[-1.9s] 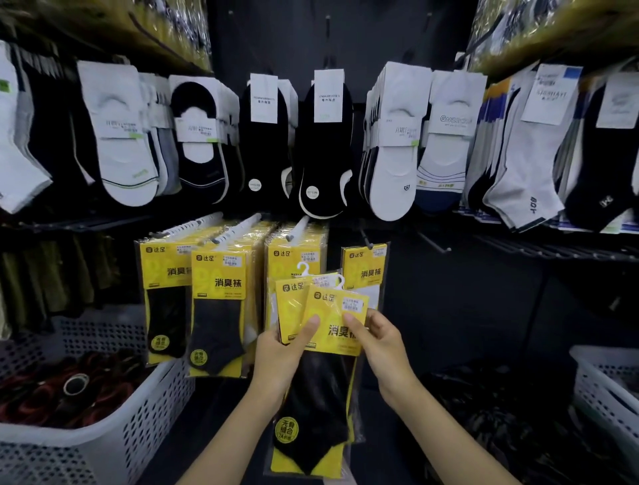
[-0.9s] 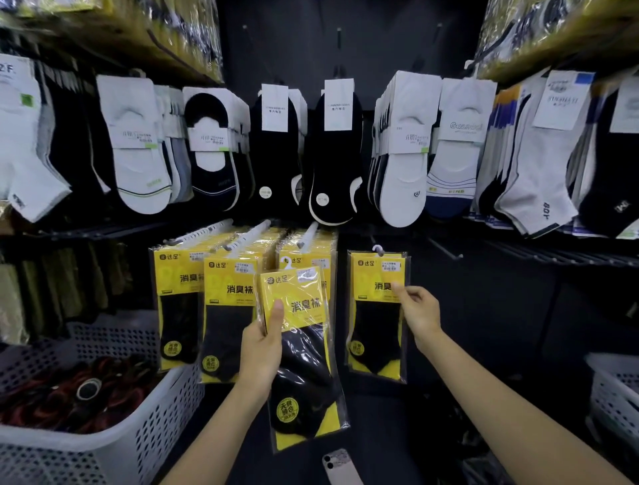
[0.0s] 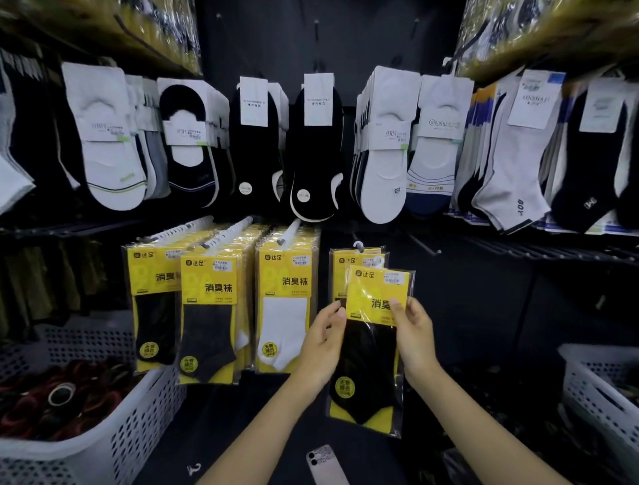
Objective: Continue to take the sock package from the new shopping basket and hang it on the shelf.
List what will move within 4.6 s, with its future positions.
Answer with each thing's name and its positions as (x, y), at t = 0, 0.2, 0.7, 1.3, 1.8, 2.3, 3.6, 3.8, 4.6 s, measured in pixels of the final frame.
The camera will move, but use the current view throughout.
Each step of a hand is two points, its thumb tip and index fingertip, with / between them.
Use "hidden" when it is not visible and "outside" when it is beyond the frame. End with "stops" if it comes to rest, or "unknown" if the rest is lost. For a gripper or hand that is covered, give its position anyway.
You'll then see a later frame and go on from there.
yellow pack of black socks: (370, 350) (365, 331) (357, 306) (357, 286) (357, 286) (357, 286) (357, 286) (357, 286) hidden
yellow pack of grey socks: hidden hidden hidden outside outside outside (343, 460) (366, 404) (354, 306)
yellow pack of black socks with red logo: hidden hidden hidden hidden hidden hidden (297, 469) (299, 410) (267, 347)
left hand: (346, 311)/(344, 299) (341, 298)/(335, 286) (327, 323)/(321, 316) outside outside outside (318, 390)/(321, 383) (291, 337)/(304, 342) (257, 285)/(239, 321)
right hand: (391, 297)/(385, 294) (382, 280)/(374, 278) (380, 310)/(381, 315) outside outside outside (362, 398)/(359, 389) (381, 348)/(378, 342) (374, 281)/(384, 284)

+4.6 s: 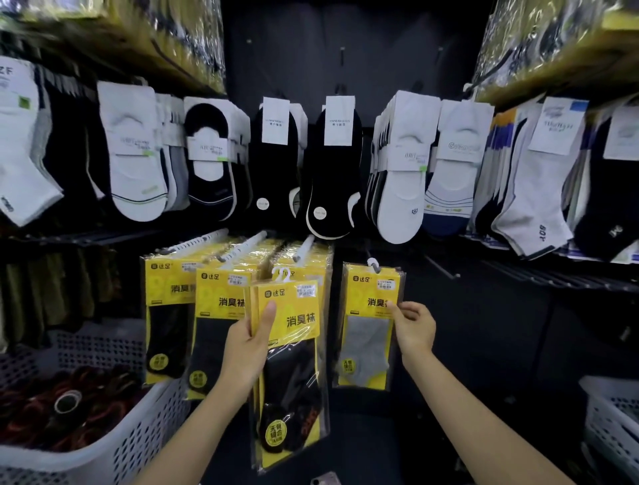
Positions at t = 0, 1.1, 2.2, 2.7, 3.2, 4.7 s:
yellow pack of grey socks: (367, 326) (356, 316) hidden hidden hidden hidden
yellow pack of black socks with red logo: (290, 372) (396, 365) (377, 281) (377, 281) hidden hidden
yellow pack of black socks with yellow logo: hidden (304, 373) (351, 383) (379, 362) (368, 331) (372, 306)
left hand: (273, 302)/(254, 338) (289, 303)/(303, 320) (346, 307)/(360, 319) (362, 311)/(360, 302) (351, 323)/(342, 311) outside
right hand: (389, 302)/(399, 305) (411, 311)/(406, 304) (380, 317)/(382, 314) (399, 298)/(395, 302) (385, 307)/(392, 311) outside

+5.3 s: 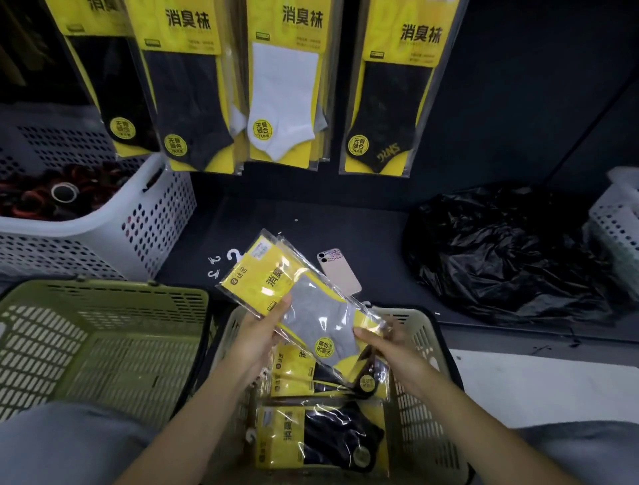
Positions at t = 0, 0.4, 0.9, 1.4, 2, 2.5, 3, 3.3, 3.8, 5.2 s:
yellow pack of grey socks: (305, 305) (336, 297) (347, 268) (391, 194) (408, 90) (395, 57) outside outside outside hidden
yellow pack of black socks with red logo: hidden hidden hidden (313, 204) (280, 102) (303, 96) (342, 116) (356, 140) (410, 96) (377, 36)
yellow pack of grey socks with black logo: hidden hidden hidden hidden hidden hidden hidden (303, 105) (287, 113) (421, 117)
left hand: (291, 298)/(291, 289) (332, 304)/(327, 281) (341, 260)/(339, 241) (303, 122)/(327, 127) outside/(231, 8) outside/(252, 13) outside/(322, 9) outside/(308, 54) outside/(252, 25) (255, 14)/(277, 27)
right hand: (352, 329)/(360, 318) (343, 294)/(350, 274) (361, 246)/(376, 223) (415, 135)/(412, 136) (434, 26)/(432, 25) (435, 36)/(442, 46) (369, 23)/(374, 23) (404, 43)/(394, 39) (444, 4)/outside (481, 14)/(470, 11)

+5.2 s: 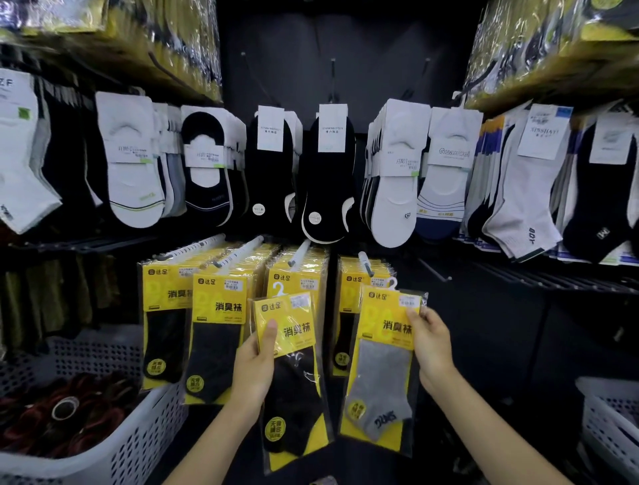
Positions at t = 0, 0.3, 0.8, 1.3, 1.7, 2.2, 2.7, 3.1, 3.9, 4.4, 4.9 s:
yellow pack of grey socks with black logo: (384, 368) (373, 348) (363, 327) (365, 286) hidden hidden hidden hidden hidden hidden hidden
yellow pack of black socks: (292, 380) (291, 381) (307, 388) (370, 378) (368, 352) (362, 319) stops
yellow pack of black socks with red logo: hidden hidden hidden hidden hidden hidden outside outside outside outside (386, 397)
yellow pack of black socks with red logo: hidden hidden hidden hidden hidden hidden hidden hidden hidden (303, 453) (290, 410)
left hand: (272, 319)/(284, 325) (269, 318)/(281, 324) (291, 326)/(302, 332) (349, 329)/(348, 317) (350, 308)/(345, 293) (336, 385)/(325, 371) outside outside outside (340, 454)/(328, 437) (277, 348)/(282, 359)
right hand: (408, 308)/(401, 306) (385, 289)/(381, 289) (387, 313)/(393, 313) (391, 321)/(385, 318) (383, 295)/(380, 294) (385, 372)/(394, 371) outside outside outside (357, 437)/(364, 427) (410, 347)/(405, 339)

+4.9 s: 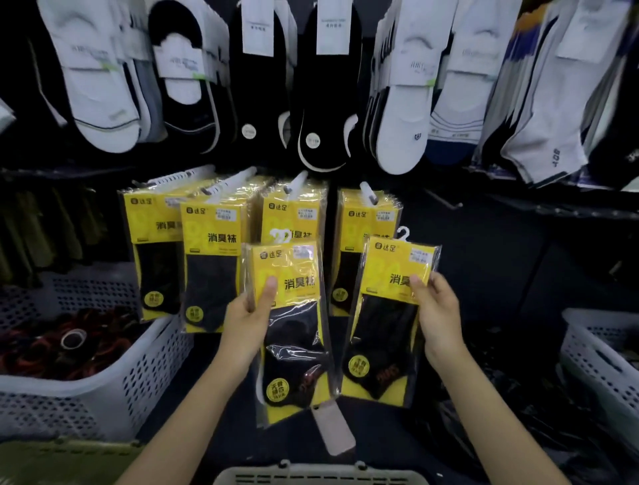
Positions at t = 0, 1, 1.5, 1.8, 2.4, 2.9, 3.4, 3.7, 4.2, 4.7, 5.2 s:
yellow pack of black socks with red logo: (389, 320) (375, 232) (375, 232) (375, 232) hidden hidden hidden hidden hidden hidden hidden
yellow pack of black socks with red logo: (290, 332) (319, 336) (354, 344) (386, 289) (366, 268) (370, 227) (370, 227) (370, 227) hidden hidden hidden
yellow pack of white socks: hidden hidden (303, 340) (285, 329) (283, 333) (328, 352) (368, 325) (380, 282) (363, 265) (371, 227) hidden
yellow pack of black socks with red logo: hidden hidden hidden (236, 262) (236, 263) (297, 276) (295, 320) (279, 312) (292, 314) (337, 325) (372, 288)
left hand: (275, 277)/(280, 288) (304, 276)/(306, 281) (290, 279)/(309, 281) (259, 268)/(266, 268) (258, 269)/(267, 271) (323, 284)/(321, 280) (273, 267)/(286, 282) (248, 258)/(264, 276) (267, 259)/(273, 280) (327, 268)/(340, 270) (345, 255)/(340, 242)
right hand: (413, 276)/(407, 269) (350, 282)/(352, 282) (368, 287)/(366, 282) (405, 245)/(402, 244) (383, 251)/(389, 259) (347, 287)/(346, 282) (391, 265)/(385, 261) (391, 227)/(387, 225) (379, 226)/(389, 241) (362, 272)/(355, 273) (393, 240)/(390, 242)

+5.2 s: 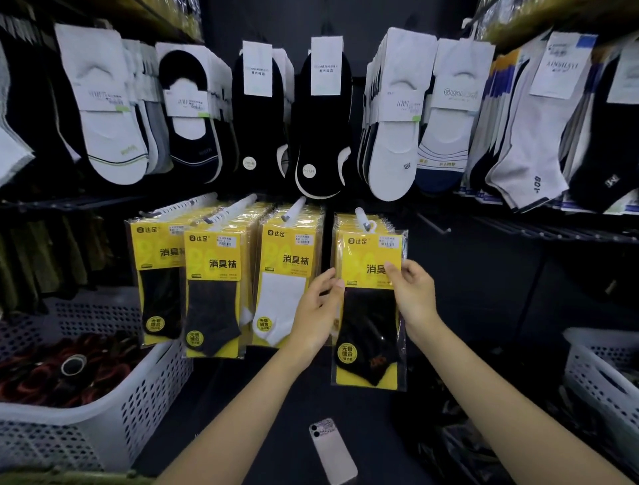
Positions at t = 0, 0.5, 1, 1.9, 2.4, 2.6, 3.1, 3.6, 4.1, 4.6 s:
yellow pack of black socks with red logo: (369, 310) (361, 288) (359, 273) (359, 255) stops
yellow pack of black socks with red logo: hidden hidden hidden outside outside outside (332, 410) (354, 406) (353, 396) (341, 423)
bunch of yellow sock packs: hidden hidden hidden hidden hidden outside (271, 418) (299, 379) (298, 369) (295, 379)
left hand: (340, 279)/(336, 266) (352, 263)/(336, 253) (350, 250)/(334, 241) outside outside outside (303, 428)/(300, 421) (334, 387)/(323, 375) (317, 342)/(313, 332) (316, 360)/(317, 346)
right hand: (387, 263)/(383, 266) (374, 252)/(375, 258) (370, 241)/(374, 248) outside outside outside (372, 442)/(361, 427) (365, 361)/(362, 349) (365, 338)/(361, 326) (359, 310)/(360, 320)

